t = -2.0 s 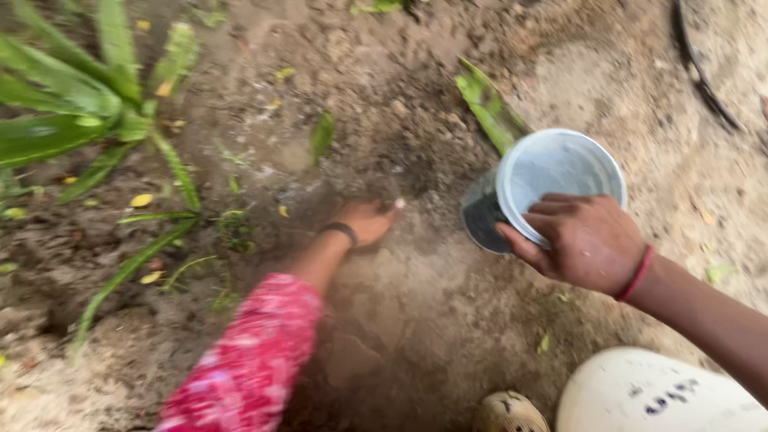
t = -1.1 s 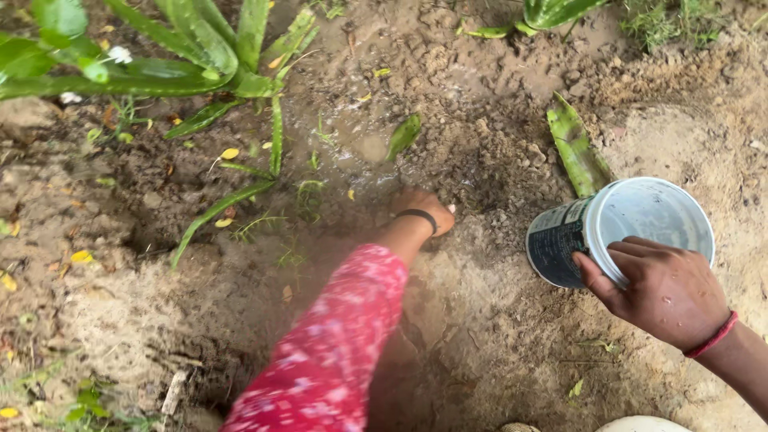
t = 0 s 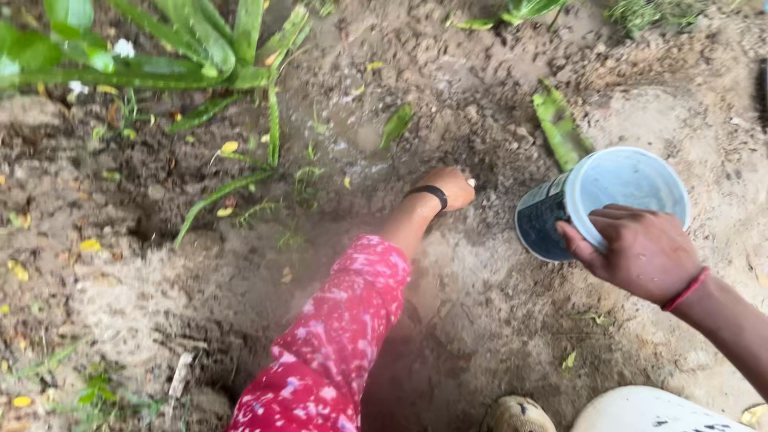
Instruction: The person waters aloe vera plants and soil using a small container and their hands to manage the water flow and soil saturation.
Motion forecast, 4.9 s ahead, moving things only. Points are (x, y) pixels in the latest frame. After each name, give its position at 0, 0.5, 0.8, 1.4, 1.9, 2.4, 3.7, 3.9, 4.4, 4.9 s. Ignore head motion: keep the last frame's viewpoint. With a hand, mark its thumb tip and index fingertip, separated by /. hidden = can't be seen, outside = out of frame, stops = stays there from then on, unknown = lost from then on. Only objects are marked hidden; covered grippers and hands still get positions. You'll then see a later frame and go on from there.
small blue and white plastic container: (601, 205) (602, 219) (603, 210) (606, 212) (614, 219) (612, 206) stops
left hand: (477, 188)/(469, 184) (481, 203)/(476, 194) (464, 206)/(455, 194) (436, 190)/(410, 195) (399, 191)/(368, 200) (386, 177)/(363, 187) (362, 209)/(370, 198) (415, 240)/(433, 222) (347, 224)/(362, 211) (367, 212)/(368, 207)
right hand: (561, 237)/(609, 252) (555, 252)/(601, 261) (557, 244)/(600, 254) (559, 241)/(604, 253) (568, 249)/(614, 260) (567, 237)/(615, 249) (581, 235)/(625, 247) stops

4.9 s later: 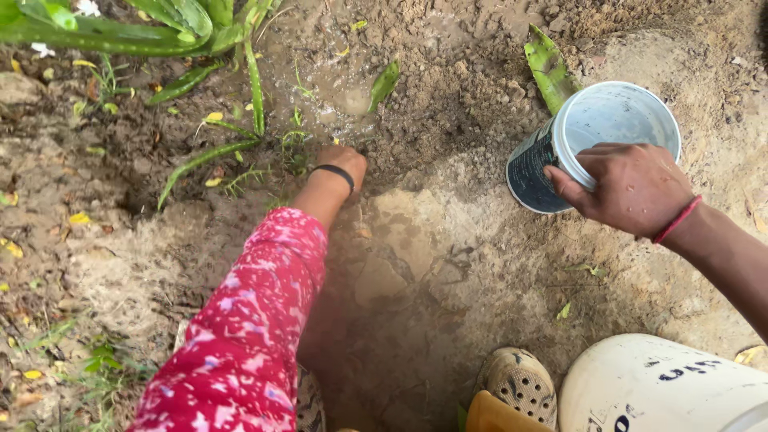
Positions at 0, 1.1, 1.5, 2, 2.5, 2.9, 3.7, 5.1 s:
small blue and white plastic container: (592, 148) (596, 137) (595, 143) (602, 138) (601, 134) (601, 140) (596, 145) (603, 146)
left hand: (349, 175)/(351, 170) (407, 170)/(419, 152) (410, 145)/(422, 133) (385, 168)/(413, 147) (478, 211)/(473, 208) (481, 259)/(482, 249) (478, 206)/(472, 180) (489, 227)/(495, 208)

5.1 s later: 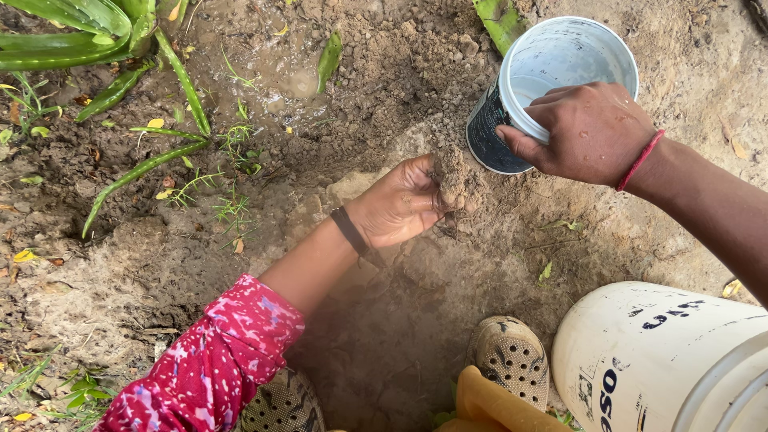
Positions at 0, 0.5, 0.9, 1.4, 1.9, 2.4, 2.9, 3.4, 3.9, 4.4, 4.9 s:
small blue and white plastic container: (552, 95) (550, 93) (550, 90) (552, 88) (554, 81) (557, 83) (564, 90) (485, 136) (482, 101) (458, 72) (313, 115)
left hand: (445, 199)/(447, 179) (452, 173)/(460, 151) (450, 176)/(457, 150) (450, 177)/(458, 158) (352, 148)/(324, 159) (339, 140)/(325, 162) (329, 149)/(317, 145) (314, 104)/(325, 91) (312, 60)/(292, 69) (336, 94)/(362, 77) (227, 80)/(237, 82)
right hand: (506, 137)/(550, 142) (504, 136)/(550, 142) (505, 132)/(554, 142) (506, 132)/(557, 141) (509, 128)/(558, 135) (513, 128)/(568, 138) (568, 147)/(577, 121) (475, 150)/(404, 134) (459, 119)/(406, 103) (468, 94)/(405, 73) (298, 131)/(237, 148)

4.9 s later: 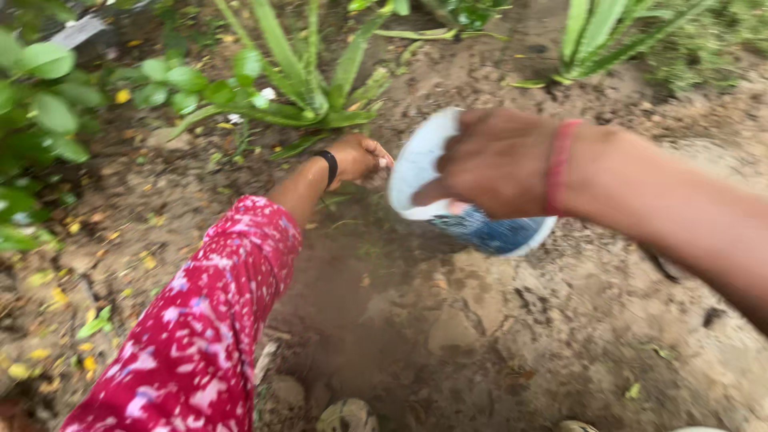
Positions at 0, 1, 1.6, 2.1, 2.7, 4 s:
small blue and white plastic container: (470, 190) (375, 177) (451, 206) (436, 189) (348, 94) (351, 3)
left hand: (384, 164)/(389, 167) (334, 165)/(332, 157) (326, 169)/(341, 160) (299, 148)/(310, 141) (288, 54)/(292, 55) (295, 24)/(302, 33)
right hand: (460, 196)/(414, 199) (398, 179)/(344, 176) (430, 189)/(378, 199) (448, 176)/(405, 172) (319, 60)/(286, 63) outside

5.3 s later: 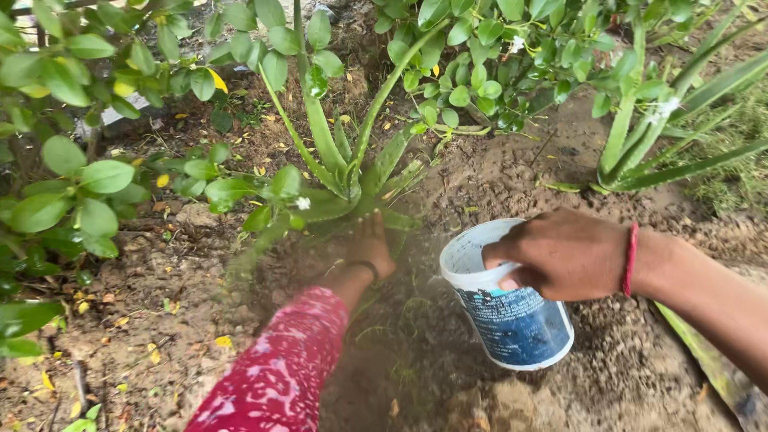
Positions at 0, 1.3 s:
small blue and white plastic container: (506, 296) (436, 298)
left hand: (389, 260)/(375, 208) (374, 309)/(371, 298)
right hand: (510, 287)/(491, 269) (440, 325)/(413, 340)

